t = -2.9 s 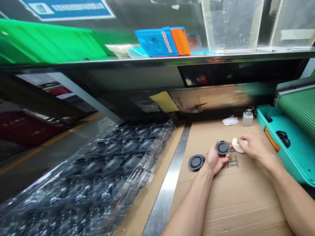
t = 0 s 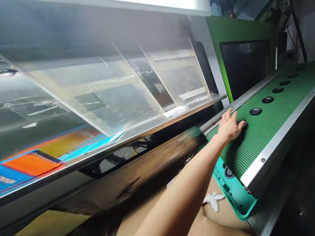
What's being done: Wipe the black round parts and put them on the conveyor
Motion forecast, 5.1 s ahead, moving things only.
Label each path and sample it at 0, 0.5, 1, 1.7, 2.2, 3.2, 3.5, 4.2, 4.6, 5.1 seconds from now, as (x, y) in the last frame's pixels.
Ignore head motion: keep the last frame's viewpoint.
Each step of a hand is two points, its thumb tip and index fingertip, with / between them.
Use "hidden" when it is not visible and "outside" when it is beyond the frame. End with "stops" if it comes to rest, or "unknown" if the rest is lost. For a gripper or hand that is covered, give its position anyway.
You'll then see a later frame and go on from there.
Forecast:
black round part: (243, 124) (178, 178) (168, 221) (166, 220) (170, 217) (171, 222) (170, 225) (162, 221) (160, 227) (176, 227)
cream half-round sponge: (182, 205) (183, 204) (169, 213) (164, 217) (180, 199) (171, 213) (170, 224) (184, 210) (188, 209) hidden
twisted white cloth: (213, 200) (213, 200) (213, 200) (213, 200) (213, 200) (213, 200) (213, 200) (213, 200) (197, 213) (153, 234)
left hand: (243, 123)/(239, 118) (180, 171)/(177, 168) (153, 223)/(161, 214) (157, 220)/(164, 213) (156, 218)/(165, 210) (159, 219)/(168, 210) (160, 218)/(167, 210) (142, 227)/(153, 215) (144, 227)/(158, 218) (162, 219)/(167, 227)

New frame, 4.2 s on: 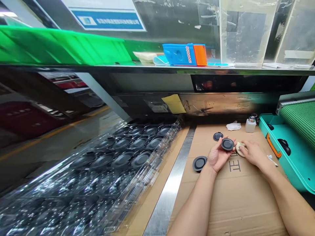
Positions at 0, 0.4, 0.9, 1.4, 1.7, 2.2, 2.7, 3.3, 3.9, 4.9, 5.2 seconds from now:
black round part: (227, 144) (223, 147) (232, 154) (229, 152) (229, 152) (230, 152) (231, 152) (233, 156) (236, 158) (228, 150) (230, 152)
twisted white cloth: (271, 159) (256, 157) (231, 146) (236, 147) (237, 150) (233, 152) (239, 146) (239, 160) (241, 159) (240, 163) (239, 163)
left hand: (222, 138)/(228, 136) (219, 139)/(229, 141) (229, 143)/(231, 149) (228, 144)/(235, 148) (227, 144)/(232, 148) (228, 145)/(230, 149) (229, 145)/(235, 148) (232, 145)/(236, 151) (233, 146)/(238, 155) (224, 144)/(230, 148) (226, 144)/(230, 150)
right hand: (243, 146)/(243, 144) (250, 146)/(253, 149) (234, 148)/(232, 150) (236, 145)/(233, 147) (233, 148)/(231, 147) (231, 153)/(231, 158) (238, 145)/(237, 148) (236, 149)/(236, 151) (238, 150)/(238, 153) (233, 154)/(231, 156) (232, 150)/(230, 153)

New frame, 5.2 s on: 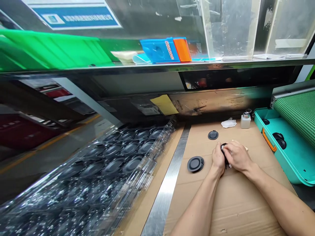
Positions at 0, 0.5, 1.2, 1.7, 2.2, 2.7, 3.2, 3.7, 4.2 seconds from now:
black round part: (224, 149) (225, 150) (220, 144) (220, 144) (220, 144) (220, 144) (219, 140) (219, 141) (219, 145)
cream half-round sponge: hidden hidden (237, 145) (230, 137) (223, 142) (229, 141) (232, 147) (232, 145) (236, 142)
twisted white cloth: (231, 161) (234, 160) (248, 152) (250, 149) stops
left hand: (220, 142)/(224, 147) (222, 141)/(225, 149) (217, 140)/(224, 139) (213, 139)/(222, 138) (219, 138)/(225, 135) (215, 140)/(221, 137) (227, 143)/(213, 132) (227, 142)/(213, 133) (220, 139)/(218, 137)
right hand: (226, 148)/(224, 151) (228, 148)/(227, 151) (243, 141)/(243, 141) (228, 143)/(228, 137) (226, 147)/(222, 142) (230, 148)/(230, 145) (241, 140)/(243, 138) (233, 150)/(232, 144) (234, 147)/(235, 140)

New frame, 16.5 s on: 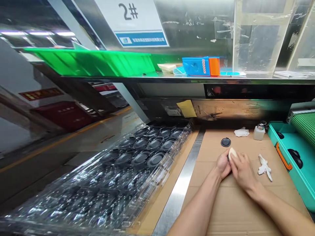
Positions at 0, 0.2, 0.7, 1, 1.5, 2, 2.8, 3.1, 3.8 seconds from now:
black round part: (229, 157) (230, 157) (231, 158) (232, 156) (233, 155) (236, 158) (237, 158) (235, 159) (230, 151)
cream half-round sponge: (232, 154) (234, 154) (235, 155) (248, 148) (239, 159) (244, 159) (242, 149) (245, 148) (248, 150)
left hand: (231, 147)/(239, 149) (230, 147)/(239, 149) (231, 149)/(239, 151) (229, 146)/(236, 148) (228, 145)/(236, 145) (234, 149)/(240, 151) (233, 150)/(240, 152) (233, 149)/(241, 152) (225, 145)/(233, 143)
right hand: (234, 159)/(230, 152) (234, 159)/(231, 153) (236, 161)/(233, 154) (246, 151)/(247, 143) (240, 156)/(238, 153) (243, 156)/(240, 157) (242, 153)/(241, 151) (248, 149)/(247, 147) (257, 149)/(262, 148)

